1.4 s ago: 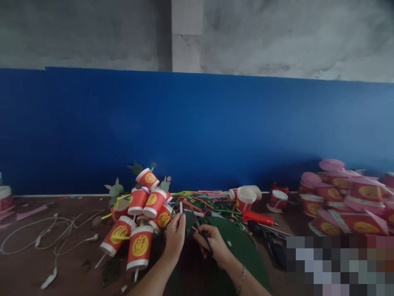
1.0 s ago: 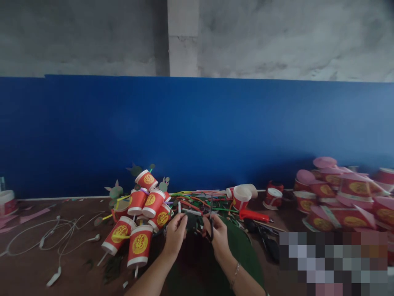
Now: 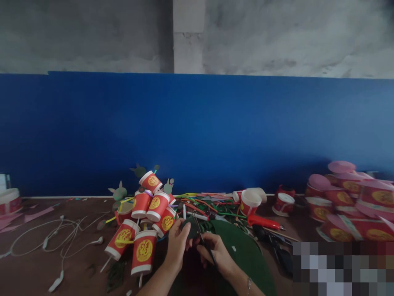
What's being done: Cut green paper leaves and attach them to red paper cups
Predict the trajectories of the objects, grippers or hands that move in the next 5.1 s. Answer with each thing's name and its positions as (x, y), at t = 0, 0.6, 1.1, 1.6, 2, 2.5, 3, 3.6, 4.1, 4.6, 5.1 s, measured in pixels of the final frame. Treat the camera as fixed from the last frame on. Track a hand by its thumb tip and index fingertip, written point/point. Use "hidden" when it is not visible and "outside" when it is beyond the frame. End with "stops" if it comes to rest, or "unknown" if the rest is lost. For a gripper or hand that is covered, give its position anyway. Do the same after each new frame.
black-handled scissors: (204, 241) (204, 241) (203, 240) (203, 241) (203, 242) (223, 223) (219, 229) (215, 233) hidden hidden hidden
small green paper cutout: (192, 229) (192, 229) (192, 228) (192, 228) (191, 228) (202, 243) hidden hidden hidden hidden hidden
red paper cup with straws: (144, 251) (144, 251) (144, 251) (144, 251) (144, 251) (144, 251) (144, 251) (141, 249) (142, 259) (191, 236) (184, 236)
left hand: (191, 221)/(189, 228) (192, 222)/(189, 229) (192, 222)/(189, 229) (191, 223)/(189, 229) (191, 222)/(188, 229) (206, 249)/(208, 248) (209, 259)/(211, 265) (172, 245)/(171, 238) (142, 267)/(126, 236) (192, 247)/(176, 218) (188, 243)/(172, 219)
right hand: (194, 246)/(196, 246) (195, 248)/(196, 248) (195, 247)/(196, 248) (195, 246)/(196, 249) (194, 245)/(198, 250) (217, 213)/(219, 221) (218, 235)/(226, 233) (222, 243)/(218, 237) (212, 234)/(209, 233) (205, 224)/(205, 238) (205, 264)/(200, 249)

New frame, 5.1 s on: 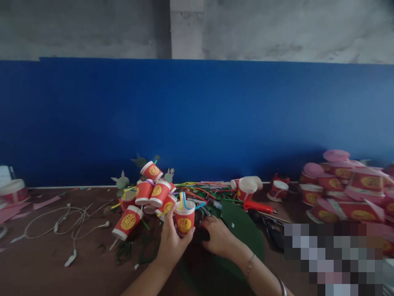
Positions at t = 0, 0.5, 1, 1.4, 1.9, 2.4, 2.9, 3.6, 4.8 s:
red paper cup with straws: (185, 219) (191, 225) (184, 224) (188, 224) (189, 226) (188, 224) (184, 219) stops
left hand: (189, 225)/(174, 204) (193, 234)/(184, 210) (186, 224)/(176, 207) (187, 227)/(180, 209) (188, 229)/(185, 213) (195, 239)/(202, 233) (186, 231)/(190, 225) (185, 229)/(189, 224) (189, 232)/(192, 226)
right hand: (204, 242)/(200, 230) (217, 227)/(210, 229) (217, 238)/(206, 237) (211, 240)/(206, 236) (210, 229)/(204, 227) (205, 224)/(198, 221) (212, 218)/(205, 218) (215, 225)/(209, 231) (209, 237)/(207, 237)

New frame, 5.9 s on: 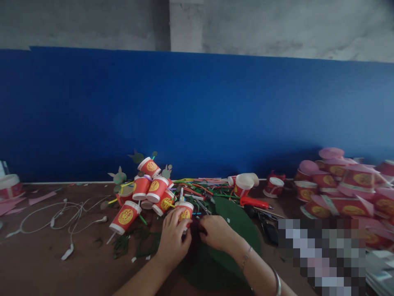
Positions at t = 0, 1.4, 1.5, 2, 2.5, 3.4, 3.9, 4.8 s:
red paper cup with straws: (183, 215) (184, 215) (184, 215) (185, 215) (192, 222) (190, 225) stops
left hand: (187, 228)/(192, 223) (185, 227)/(191, 218) (185, 227)/(191, 217) (184, 227)/(186, 211) (193, 235)/(190, 210) (187, 232)/(192, 215) (191, 235)/(194, 220) (192, 206)/(197, 189)
right hand: (203, 232)/(202, 231) (205, 230)/(199, 233) (206, 233)/(198, 235) (207, 220)/(200, 221) (204, 219)/(196, 213) (222, 199)/(217, 199) (214, 191)/(213, 195) (205, 189)/(204, 181)

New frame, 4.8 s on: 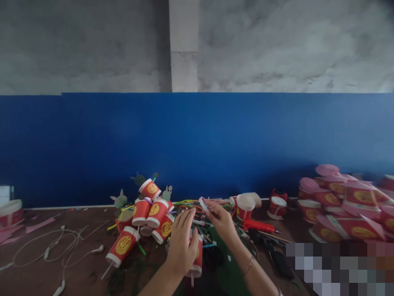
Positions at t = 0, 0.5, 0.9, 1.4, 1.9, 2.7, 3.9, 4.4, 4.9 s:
thin tape roll: (205, 206) (201, 212) (201, 215) (200, 218) (204, 221) (218, 220) (221, 221) stops
left hand: (192, 230)/(196, 211) (193, 224)/(198, 217) (193, 223)/(193, 212) (194, 223)/(196, 224) (193, 223)/(196, 225) (188, 214)/(194, 219) (189, 227)/(190, 213) (195, 231)/(195, 215) (196, 233)/(196, 214)
right hand: (205, 210)/(203, 202) (201, 221)/(196, 216) (202, 224)/(198, 226) (202, 223)/(199, 227) (200, 223)/(200, 230) (216, 223)/(212, 224) (199, 225)/(199, 229) stops

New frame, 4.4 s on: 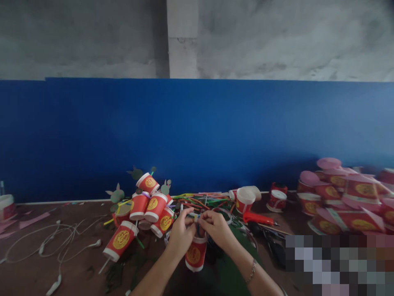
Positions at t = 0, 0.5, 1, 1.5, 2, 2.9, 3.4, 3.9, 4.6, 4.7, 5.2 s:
red paper cup with straws: (196, 252) (199, 255) (201, 254) (202, 254) (200, 255) (194, 239) (195, 239) (195, 240) (186, 224) (186, 225) (190, 227)
left hand: (195, 226)/(194, 210) (195, 228)/(196, 208) (197, 228)/(197, 207) (201, 230)/(206, 226) (201, 228)/(204, 227) (194, 221)/(196, 224) (195, 224)/(197, 228) (196, 227)/(199, 231) (183, 210)/(183, 211) (183, 211)/(183, 212) (185, 214)/(187, 215)
right hand: (197, 220)/(199, 224) (200, 220)/(201, 225) (201, 222)/(204, 219) (199, 220)/(203, 224) (200, 221)/(203, 223) (202, 221)/(199, 225) (202, 222)/(199, 228) (205, 226)/(203, 232) (231, 221)/(227, 221) (237, 221)/(232, 223) (230, 226)/(225, 224)

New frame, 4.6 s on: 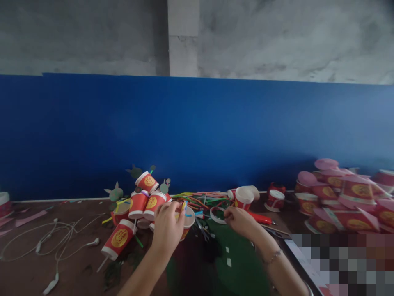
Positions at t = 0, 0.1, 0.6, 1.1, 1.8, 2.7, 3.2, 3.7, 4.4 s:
red paper cup with straws: (185, 223) (185, 224) (189, 226) (189, 232) (191, 246) (194, 249) (187, 245) stops
small white and blue glue bottle: hidden hidden (216, 221) (215, 222) (203, 211) (209, 213) (204, 209) (202, 213) (207, 213)
left hand: (182, 209)/(182, 210) (182, 210)/(182, 211) (184, 213)/(186, 214) (188, 215)/(189, 216) (188, 218)/(191, 217) (197, 224)/(201, 222) (189, 222)/(193, 220) (189, 216)/(191, 218) (191, 221)/(194, 222)
right hand: (230, 221)/(226, 220) (235, 220)/(231, 222) (228, 225)/(223, 223) (225, 226)/(221, 221) (208, 216)/(205, 210) (201, 215)/(205, 222) (202, 209)/(202, 215) (201, 214)/(203, 214) (198, 217)/(203, 220)

